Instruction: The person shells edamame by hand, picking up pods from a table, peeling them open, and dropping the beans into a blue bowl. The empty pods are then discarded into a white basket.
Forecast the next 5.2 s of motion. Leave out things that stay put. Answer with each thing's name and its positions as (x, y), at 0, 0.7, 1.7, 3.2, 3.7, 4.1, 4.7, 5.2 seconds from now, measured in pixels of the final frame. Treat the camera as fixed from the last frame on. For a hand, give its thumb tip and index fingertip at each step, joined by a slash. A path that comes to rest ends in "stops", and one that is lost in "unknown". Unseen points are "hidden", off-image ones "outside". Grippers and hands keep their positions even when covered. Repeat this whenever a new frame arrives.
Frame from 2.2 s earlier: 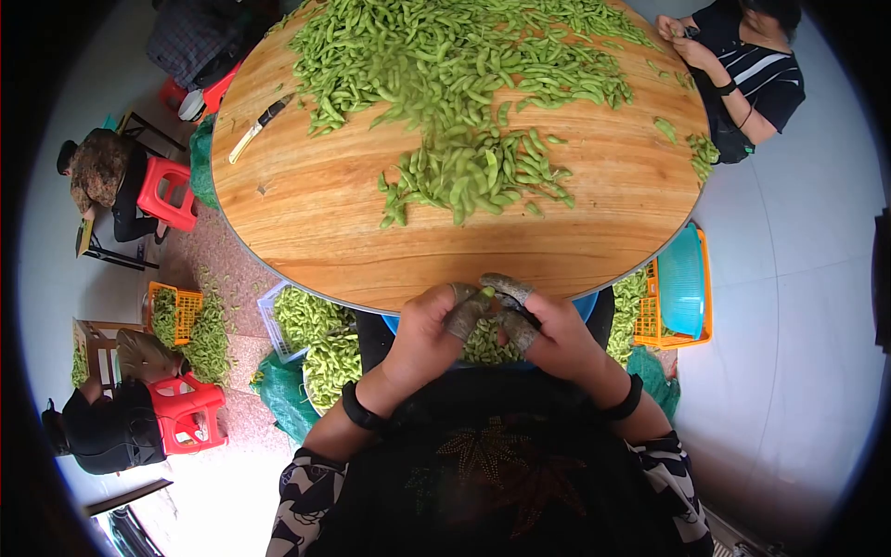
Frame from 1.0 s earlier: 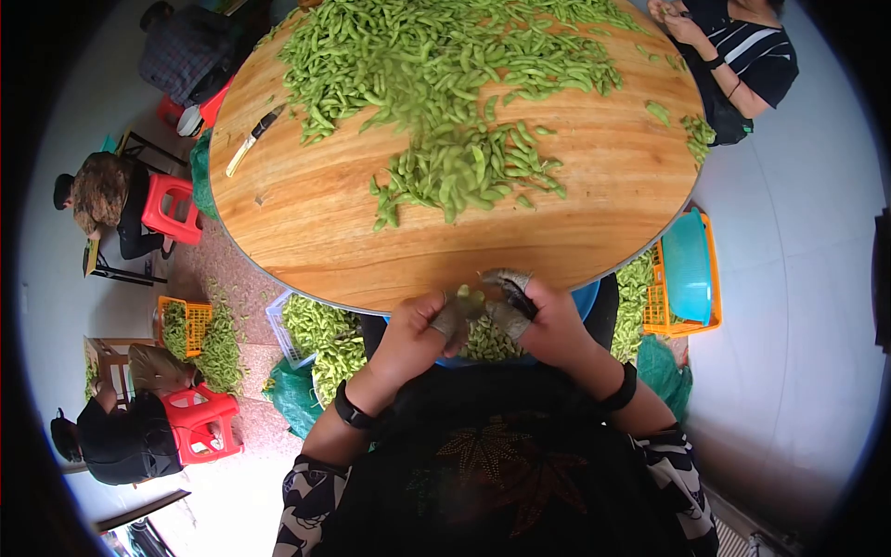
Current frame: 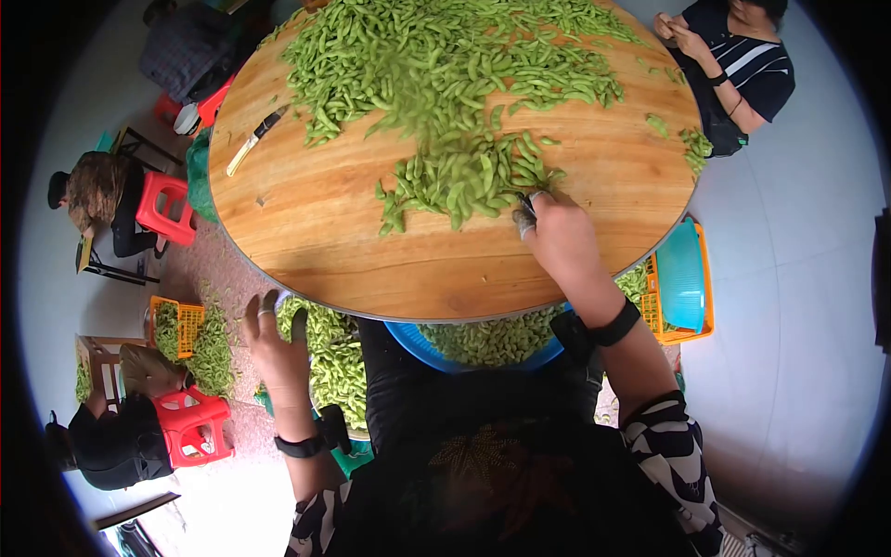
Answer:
green edamame pod: hidden (478, 299) (474, 302) (472, 317) (474, 323) (469, 309) (477, 307) (476, 303)
left hand: (296, 309)/(273, 294) (481, 314)/(486, 315) (459, 318)/(455, 303) (452, 304)/(462, 351) (452, 313)/(467, 346) (449, 301)/(462, 327) (461, 320)/(470, 324) (468, 309)/(475, 300)
right hand: (520, 216)/(534, 206) (493, 299)/(486, 286) (507, 325)/(472, 285) (485, 309)/(474, 300) (480, 308)/(473, 314) (475, 318)/(470, 316) (492, 325)/(493, 309) (489, 332)/(493, 311)

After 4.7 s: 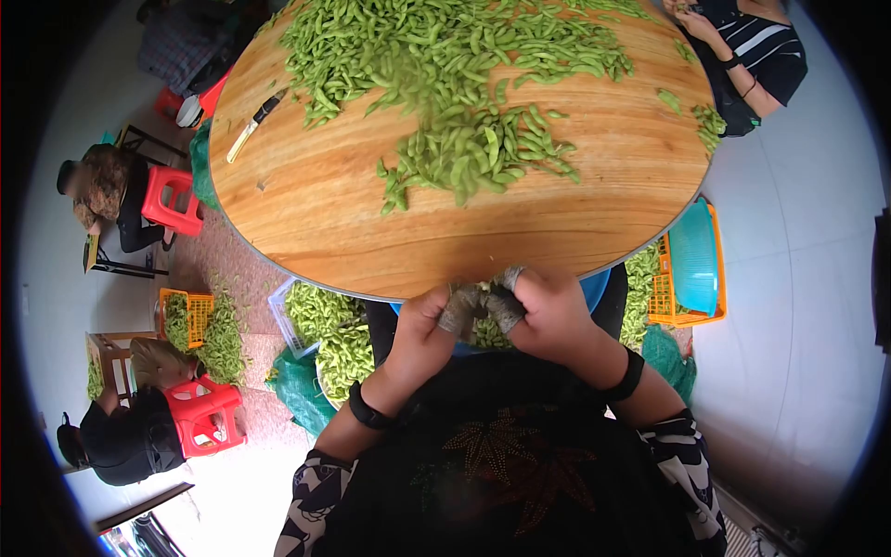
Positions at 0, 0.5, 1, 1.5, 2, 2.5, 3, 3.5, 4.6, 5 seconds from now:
green edamame pod: hidden hidden hidden hidden hidden hidden hidden hidden (484, 234) (484, 305)
left hand: (466, 301)/(476, 305) (473, 289)/(481, 280) (467, 294)/(481, 287) (469, 308)/(477, 302) (466, 296)/(482, 308) (460, 296)/(475, 297) (485, 329)/(501, 330) (456, 311)/(478, 318) (421, 479)/(439, 439) (440, 429)/(446, 393)
right hand: (499, 306)/(499, 289) (496, 313)/(500, 291) (651, 297)/(658, 278) (489, 298)/(485, 292) (494, 293)/(494, 294) (483, 315)/(486, 293) (486, 308)/(489, 302) (482, 321)/(482, 292) (501, 262)/(505, 236) (507, 334)/(504, 318)

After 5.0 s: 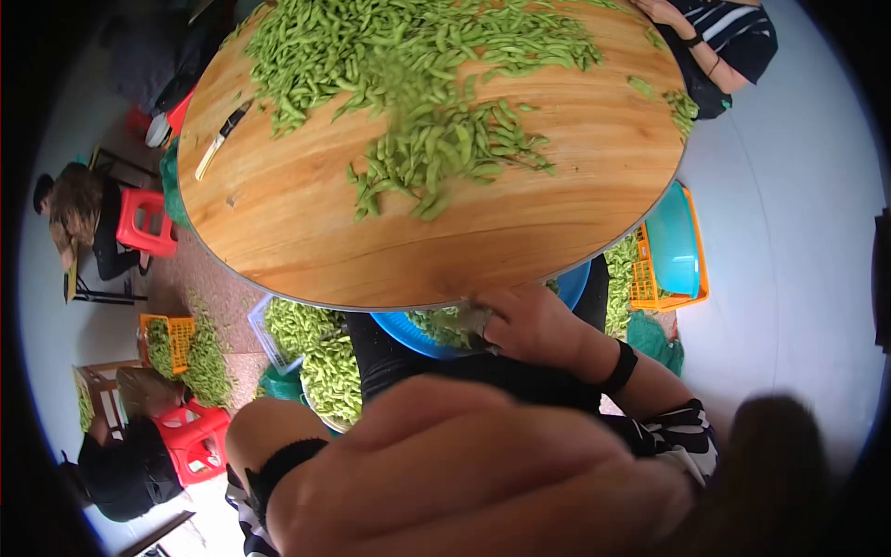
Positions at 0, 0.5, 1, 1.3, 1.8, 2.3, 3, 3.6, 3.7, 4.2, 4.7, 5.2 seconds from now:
green edamame pod: (466, 308) (482, 310) (464, 285) (465, 290) (465, 293) (480, 314) (465, 331) (461, 313) (457, 321) (439, 358) hidden hidden
green edamame pod: hidden hidden hidden hidden hidden hidden hidden hidden hidden hidden (422, 209) (440, 272)
left hand: (437, 445)/(438, 406) (465, 338)/(487, 326) (461, 312)/(467, 297) (458, 315)/(455, 300) (459, 311)/(454, 293) (467, 340)/(474, 332) (457, 343)/(453, 337) (449, 327)/(454, 311) (448, 326)/(455, 311) (412, 323)/(420, 317) (257, 321)/(244, 324) (447, 305)/(453, 299)
right hand: (492, 335)/(489, 319) (507, 331)/(503, 304) (496, 326)/(479, 315) (488, 312)/(471, 296) (484, 315)/(467, 309) (487, 326)/(492, 288) (492, 328)/(491, 311) (467, 341)/(473, 317) (471, 340)/(478, 315) (470, 331)/(477, 308) (439, 230)/(448, 202) (478, 304)/(462, 284)

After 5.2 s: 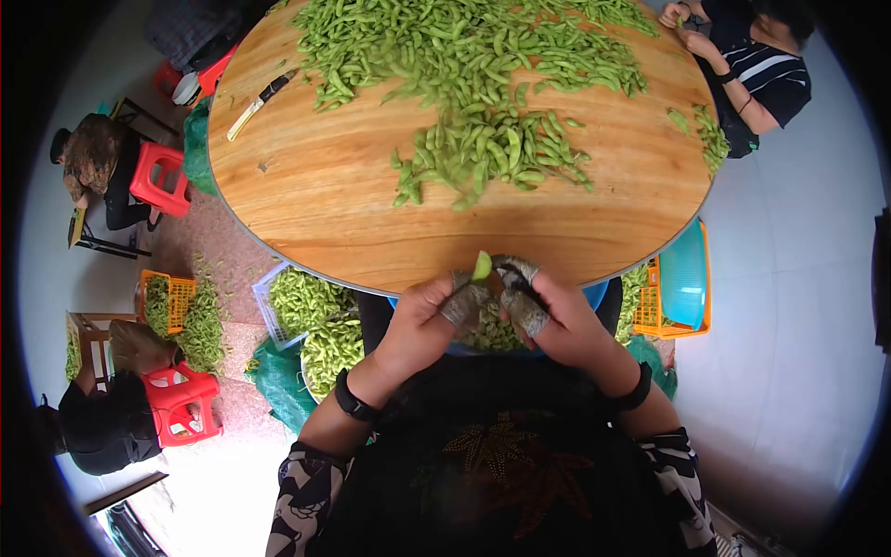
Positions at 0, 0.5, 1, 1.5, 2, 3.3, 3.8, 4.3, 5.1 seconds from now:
green edamame pod: (482, 267) (485, 276) (492, 295) (492, 296) (491, 329) (491, 283) (490, 290) (492, 297) (494, 308)
left hand: (484, 301)/(490, 296) (478, 305)/(484, 298) (485, 322)/(489, 322) (480, 318)/(482, 312) (473, 360)/(484, 344) (478, 290)/(487, 286) (485, 307)/(485, 309) (482, 314)/(488, 314) (489, 328)/(494, 333)
right hand: (514, 304)/(500, 283) (516, 313)/(494, 294) (513, 309)/(495, 309) (522, 323)/(510, 305) (497, 350)/(509, 325) (509, 314)/(507, 278) (518, 328)/(499, 293) (512, 328)/(494, 307) (507, 322)/(510, 301)

